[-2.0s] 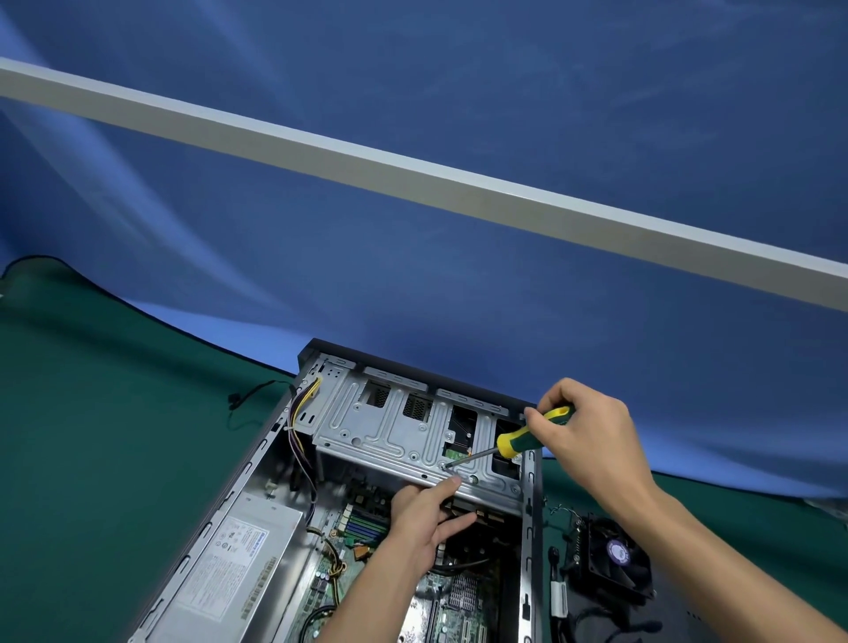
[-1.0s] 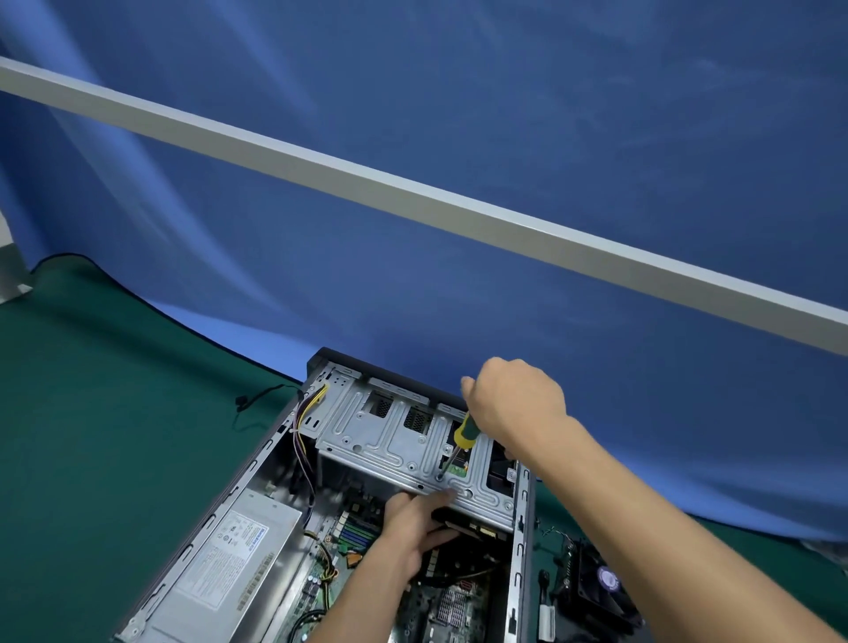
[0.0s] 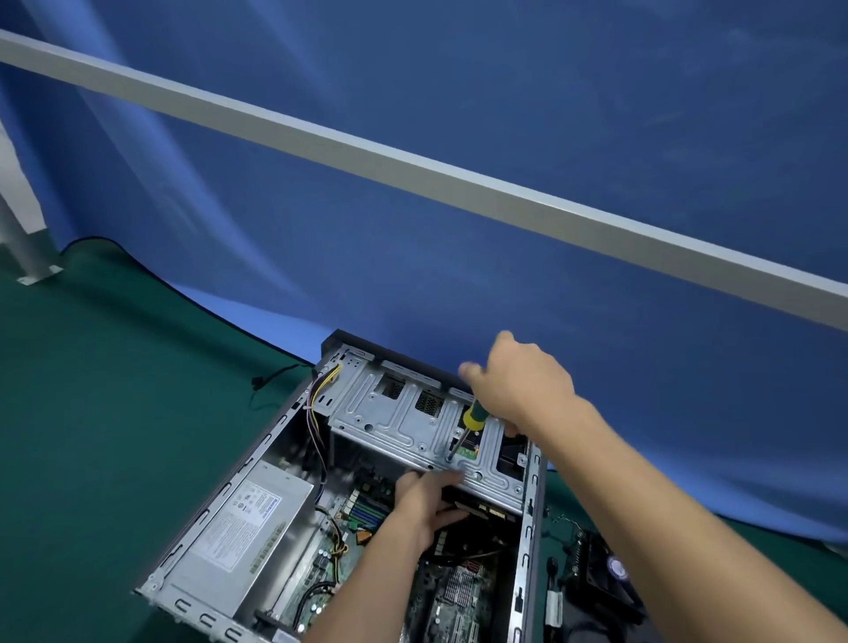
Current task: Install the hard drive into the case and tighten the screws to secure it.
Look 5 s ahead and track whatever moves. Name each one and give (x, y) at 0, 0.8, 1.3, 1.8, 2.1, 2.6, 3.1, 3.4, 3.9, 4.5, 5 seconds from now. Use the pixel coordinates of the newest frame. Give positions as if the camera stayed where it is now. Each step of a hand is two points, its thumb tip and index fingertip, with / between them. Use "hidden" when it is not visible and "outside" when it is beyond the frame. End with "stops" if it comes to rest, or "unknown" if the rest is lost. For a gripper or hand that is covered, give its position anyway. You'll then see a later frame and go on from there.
yellow and green screwdriver: (473, 420) (478, 424) (493, 425) (493, 431) (483, 430) (470, 426) (472, 425) (472, 427) (464, 427) (478, 425) (484, 440)
right hand: (479, 367)/(495, 369) (486, 387)/(494, 380) (508, 386)/(525, 390) (511, 399)/(524, 399) (495, 385)/(509, 386) (476, 386)/(491, 370) (473, 381)/(488, 370) (479, 371)/(498, 368) (468, 376)/(486, 370) (485, 370)/(510, 376) (506, 422)/(515, 416)

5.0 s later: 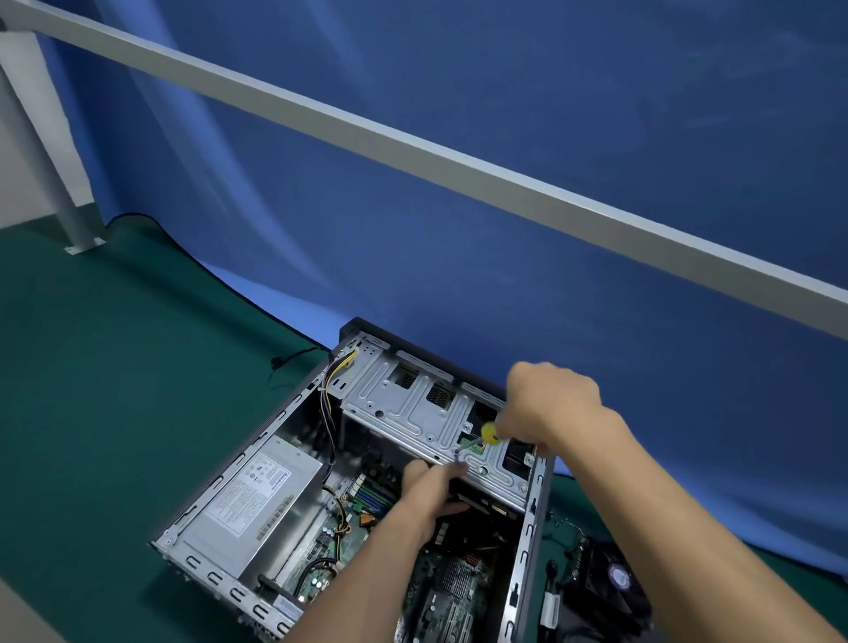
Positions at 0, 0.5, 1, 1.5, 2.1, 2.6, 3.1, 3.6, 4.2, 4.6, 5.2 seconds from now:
yellow and green screwdriver: (490, 434) (561, 509) (546, 569) (533, 566) (608, 547) (599, 459) (577, 443) (537, 446) (542, 446) (580, 432) (588, 448)
small metal screw: hidden hidden hidden hidden hidden hidden hidden (466, 347) (466, 372) (486, 407) (495, 435)
left hand: (467, 465)/(448, 472) (472, 465)/(444, 475) (472, 465)/(458, 467) (469, 465)/(450, 465) (478, 463)/(457, 480) (531, 429)/(532, 462) (548, 400)/(550, 426) (467, 345)/(491, 352) (458, 363)/(480, 377) (477, 403)/(494, 413) (488, 458)/(507, 456)
right hand: (514, 418)/(522, 412) (528, 502)/(565, 550) (519, 563)/(518, 568) (523, 560)/(517, 572) (586, 535)/(578, 544) (563, 449)/(561, 457) (560, 441)/(556, 448) (530, 438)/(532, 458) (543, 444)/(546, 431) (631, 414)/(650, 431) (645, 428)/(655, 442)

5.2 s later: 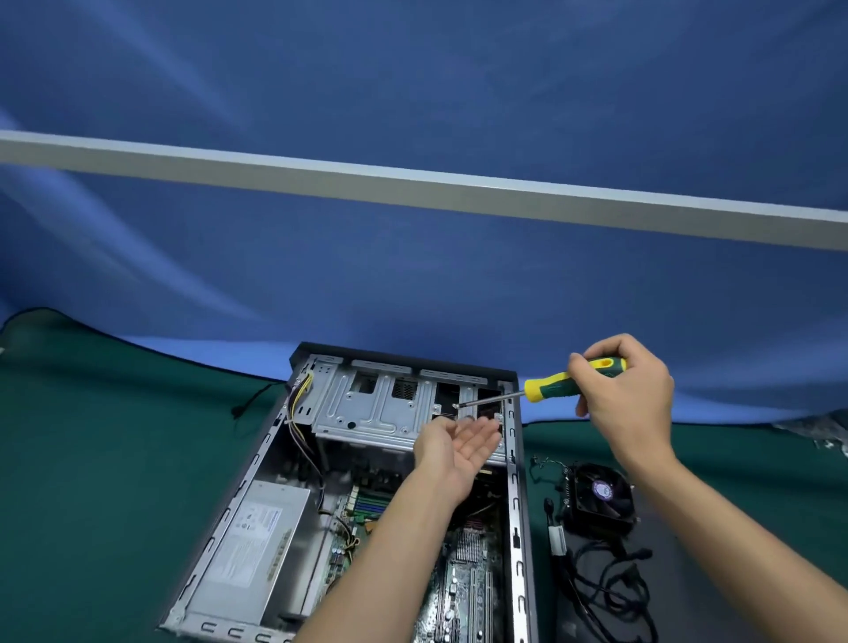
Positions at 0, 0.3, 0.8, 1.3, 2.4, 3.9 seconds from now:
yellow and green screwdriver: (535, 390) (546, 398) (539, 403) (533, 403) (534, 406) (551, 418)
small metal screw: (456, 406) (495, 420) (494, 437) (490, 443) (491, 440) hidden
left hand: (459, 429)/(475, 421) (466, 452)/(453, 469) (489, 447)/(466, 464) (487, 446)/(465, 462) (483, 435)/(485, 436) (472, 434)/(479, 441)
right hand: (574, 357)/(584, 366) (570, 360)/(582, 367) (554, 361)/(565, 364) (548, 359)/(557, 363) (547, 365)/(558, 372) (567, 387)/(583, 392)

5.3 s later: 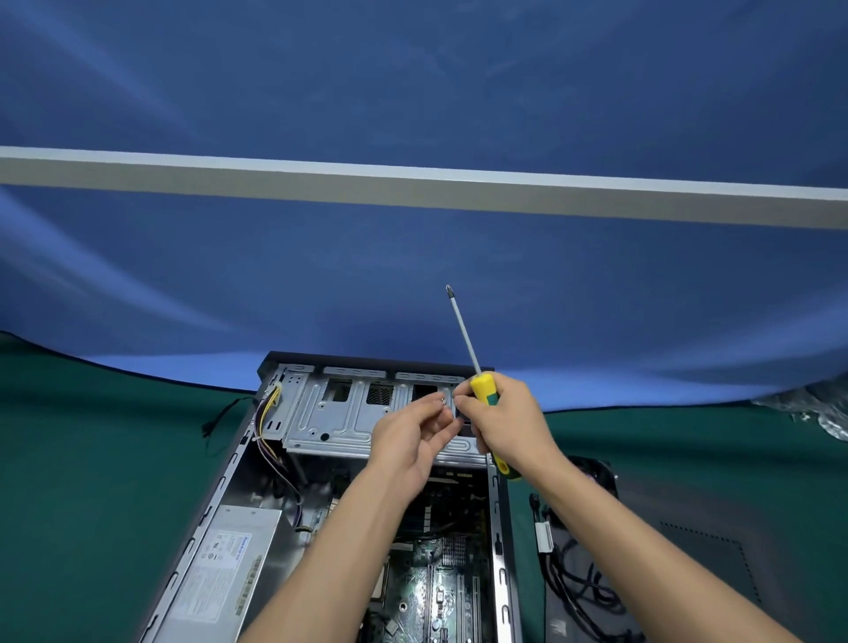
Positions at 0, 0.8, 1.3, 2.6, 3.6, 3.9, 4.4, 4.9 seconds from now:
yellow and green screwdriver: (484, 386) (493, 398) (483, 416) (489, 433) (481, 416) (483, 409) (473, 416) (485, 411)
small metal screw: hidden hidden (386, 385) (400, 397) (389, 390) (392, 393) (390, 395) (393, 388)
left hand: (444, 406)/(450, 401) (417, 407)/(418, 410) (386, 388)/(393, 388) (402, 394)/(416, 389) (394, 385)/(408, 384) (395, 386)/(406, 385) (394, 385)/(411, 379) (396, 385)/(414, 376)
right hand: (460, 396)/(456, 400) (481, 401)/(493, 410) (469, 421)/(483, 404) (473, 434)/(503, 461) (462, 424)/(491, 431) (470, 414)/(492, 412) (456, 421)/(489, 427) (470, 416)/(494, 421)

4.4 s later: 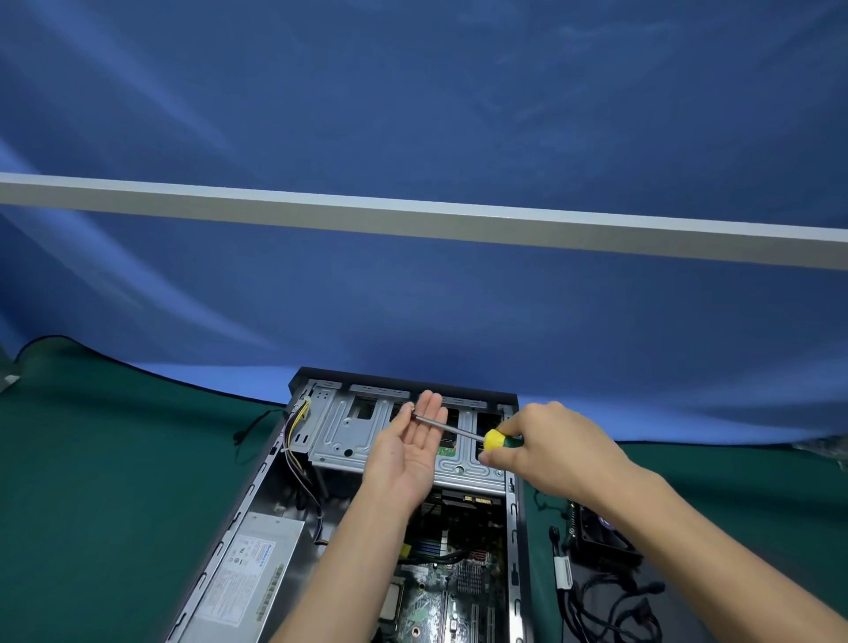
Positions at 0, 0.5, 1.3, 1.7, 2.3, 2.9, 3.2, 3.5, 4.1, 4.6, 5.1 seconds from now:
yellow and green screwdriver: (493, 441) (505, 437) (483, 419) (500, 416) (507, 422) (536, 442) (548, 433) (539, 432) (527, 433) (526, 426) (520, 424)
small metal screw: (413, 416) (416, 409) (399, 416) (418, 416) (431, 427) (475, 467) (492, 469) (487, 471) (484, 470) (483, 466) (478, 459)
left hand: (417, 407)/(433, 402) (419, 407)/(437, 398) (401, 410)/(418, 403) (423, 416)/(440, 408) (433, 426)/(448, 428) (448, 475)/(435, 492) (461, 471)/(447, 483) (462, 472)/(452, 475) (463, 473)/(452, 477) (463, 474)/(451, 480) (438, 476)/(442, 518)
right hand: (476, 446)/(508, 454) (490, 442)/(513, 448) (519, 431)/(514, 403) (528, 393)/(559, 400) (537, 396)/(562, 404) (559, 412)/(575, 411) (567, 399)/(580, 396) (554, 396)/(566, 393) (539, 394)/(549, 392) (537, 390)/(548, 387) (533, 388)/(542, 386)

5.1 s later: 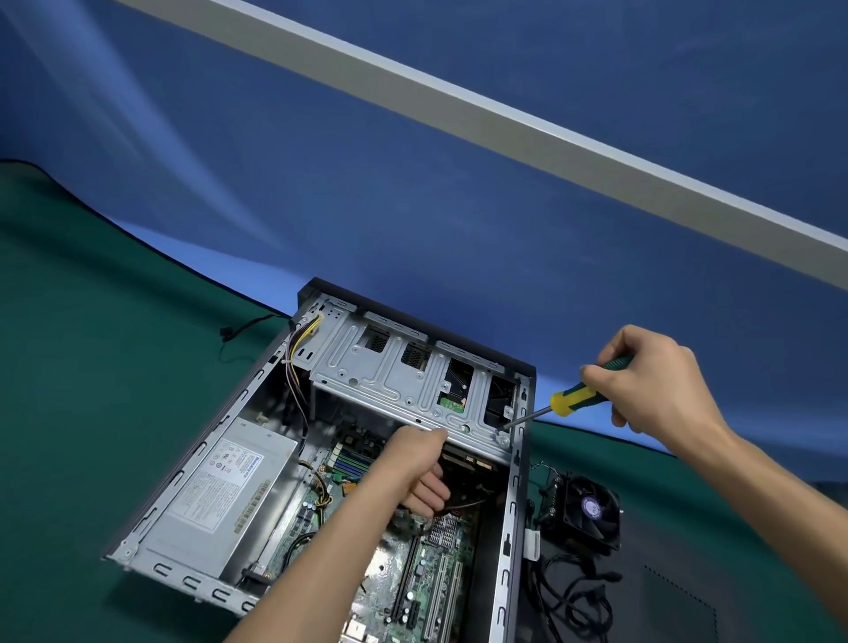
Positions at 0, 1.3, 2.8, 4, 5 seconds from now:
yellow and green screwdriver: (562, 403) (562, 401) (571, 412) (573, 416) (581, 402)
small metal screw: (505, 427) (478, 414) (509, 429) hidden (496, 379)
left hand: (446, 430)/(436, 471) (482, 403)/(504, 409) (503, 435)/(531, 423) (510, 439)/(514, 427) (492, 387)/(497, 388)
right hand: (588, 370)/(600, 371) (600, 369)/(622, 378) (595, 381)/(616, 383) (599, 385)/(618, 389) (632, 392)/(653, 409)

